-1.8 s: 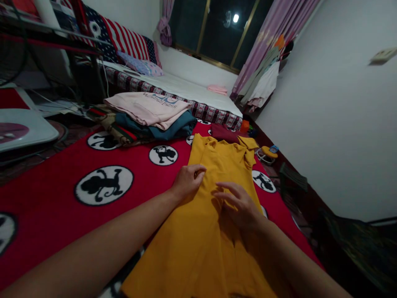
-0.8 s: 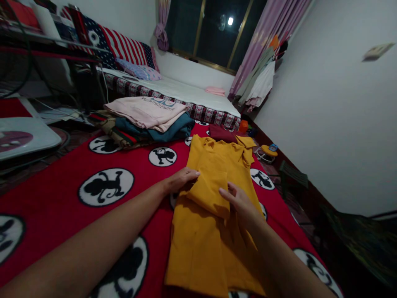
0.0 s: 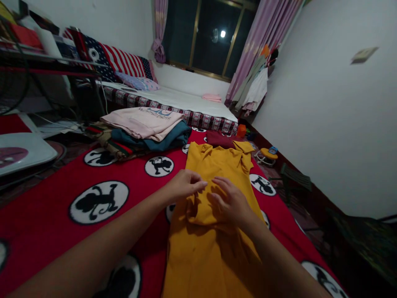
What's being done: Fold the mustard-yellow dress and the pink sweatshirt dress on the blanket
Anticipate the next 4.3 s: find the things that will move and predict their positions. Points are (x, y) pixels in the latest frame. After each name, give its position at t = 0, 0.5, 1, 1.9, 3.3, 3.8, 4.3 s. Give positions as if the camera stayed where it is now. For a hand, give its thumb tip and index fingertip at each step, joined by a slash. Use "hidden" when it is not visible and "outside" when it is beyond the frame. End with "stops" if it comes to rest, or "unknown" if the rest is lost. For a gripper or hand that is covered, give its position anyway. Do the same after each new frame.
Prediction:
mustard-yellow dress: (217, 214) (222, 203) (222, 198) (219, 205) (219, 203) (218, 197) (219, 205)
left hand: (207, 185)/(202, 193) (207, 150)/(210, 147) (211, 149)/(208, 143) (213, 164)/(215, 158) (220, 200)/(220, 184) (221, 200)/(220, 184) (218, 197)/(222, 185)
right hand: (212, 194)/(209, 182) (192, 205)/(192, 185) (193, 205)/(193, 184) (193, 205)/(193, 185) (237, 171)/(236, 165) (245, 158)/(242, 156) (260, 105)/(254, 109)

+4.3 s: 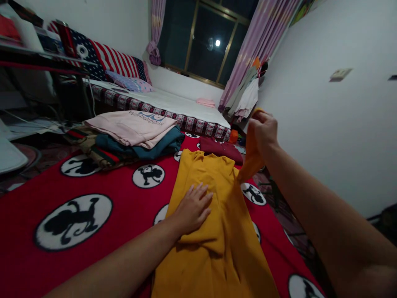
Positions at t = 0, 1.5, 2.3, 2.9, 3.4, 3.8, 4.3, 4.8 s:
mustard-yellow dress: (211, 219) (209, 234) (196, 214) (195, 198) (194, 200) (194, 199) (195, 202) (196, 203)
left hand: (210, 210)/(214, 196) (184, 139)/(190, 137) (208, 189)/(208, 185) (172, 158)/(176, 150) (174, 165)/(177, 165) (164, 164)/(167, 160) (202, 183)/(203, 181) (205, 185)/(209, 175)
right hand: (252, 118)/(246, 121) (254, 247)/(244, 227) (198, 239)/(195, 218) (229, 158)/(225, 152) (222, 156)/(213, 158) (215, 153)/(215, 154) (214, 154)/(219, 159) (211, 156)/(215, 149)

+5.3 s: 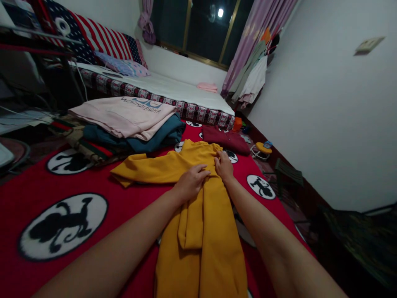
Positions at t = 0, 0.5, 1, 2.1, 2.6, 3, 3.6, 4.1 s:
mustard-yellow dress: (200, 207) (202, 206) (201, 203) (196, 217) (205, 231) (204, 225) (205, 226) (207, 224)
left hand: (203, 179)/(212, 175) (212, 184)/(217, 182) (197, 172)/(206, 172) (132, 172)/(132, 163) (202, 230)/(219, 260) (208, 261)/(218, 229) (222, 269)/(218, 230) outside/(231, 294)
right hand: (216, 157)/(216, 151) (225, 166)/(224, 167) (207, 165)/(207, 158) (212, 171)/(205, 172) (247, 173)/(231, 171) (221, 173)/(221, 170) (221, 175)/(217, 174) (217, 178)/(213, 174)

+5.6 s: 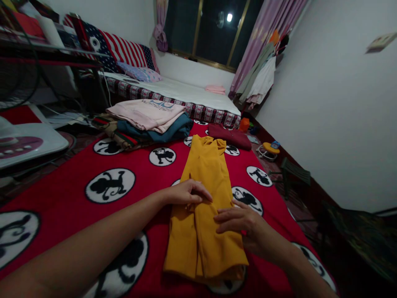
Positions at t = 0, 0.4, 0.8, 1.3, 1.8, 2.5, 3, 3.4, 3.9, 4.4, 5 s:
mustard-yellow dress: (207, 200) (207, 197) (206, 197) (206, 197) (207, 193) (205, 184) stops
left hand: (204, 201)/(213, 201) (201, 172)/(199, 166) (207, 188)/(210, 182) (203, 207)/(203, 207) (215, 176)/(213, 163) (198, 159)/(197, 152) (199, 160)/(200, 155) (195, 159)/(200, 155) (194, 160)/(198, 155) (188, 159)/(190, 158) (193, 160)/(199, 155)

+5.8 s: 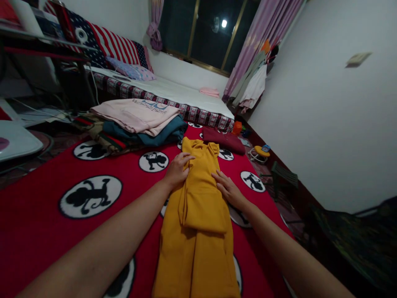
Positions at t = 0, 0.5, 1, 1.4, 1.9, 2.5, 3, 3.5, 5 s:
mustard-yellow dress: (200, 203) (202, 208) (201, 209) (203, 214) (202, 170) (203, 175) (198, 177) (197, 176) (203, 174)
left hand: (188, 167)/(196, 159) (166, 208)/(178, 211) (164, 230)/(166, 234) (175, 195)/(174, 194) (187, 178)/(185, 168) (190, 158)/(195, 153) (202, 168)/(202, 161) (184, 158)/(187, 153) (187, 187)/(181, 186)
right hand: (216, 184)/(211, 174) (233, 231)/(222, 220) (230, 225)/(224, 228) (234, 199)/(229, 203) (220, 180)/(221, 174) (220, 161)/(218, 155) (203, 168)/(204, 161) (212, 168)/(211, 164) unknown

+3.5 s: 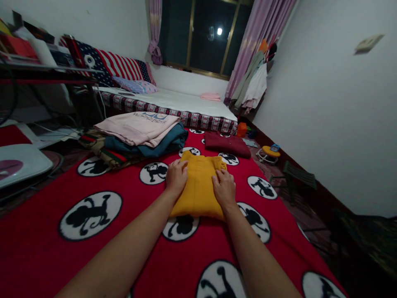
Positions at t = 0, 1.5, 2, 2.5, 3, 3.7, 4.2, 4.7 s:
mustard-yellow dress: (200, 185) (204, 184) (201, 185) (210, 185) (216, 199) (212, 201) stops
left hand: (185, 167)/(188, 161) (188, 200)/(182, 198) (190, 195)/(190, 194) (246, 221)/(241, 212) (204, 214)/(206, 207) (185, 229)/(189, 229) (222, 197)/(211, 178) (217, 192)/(211, 177)

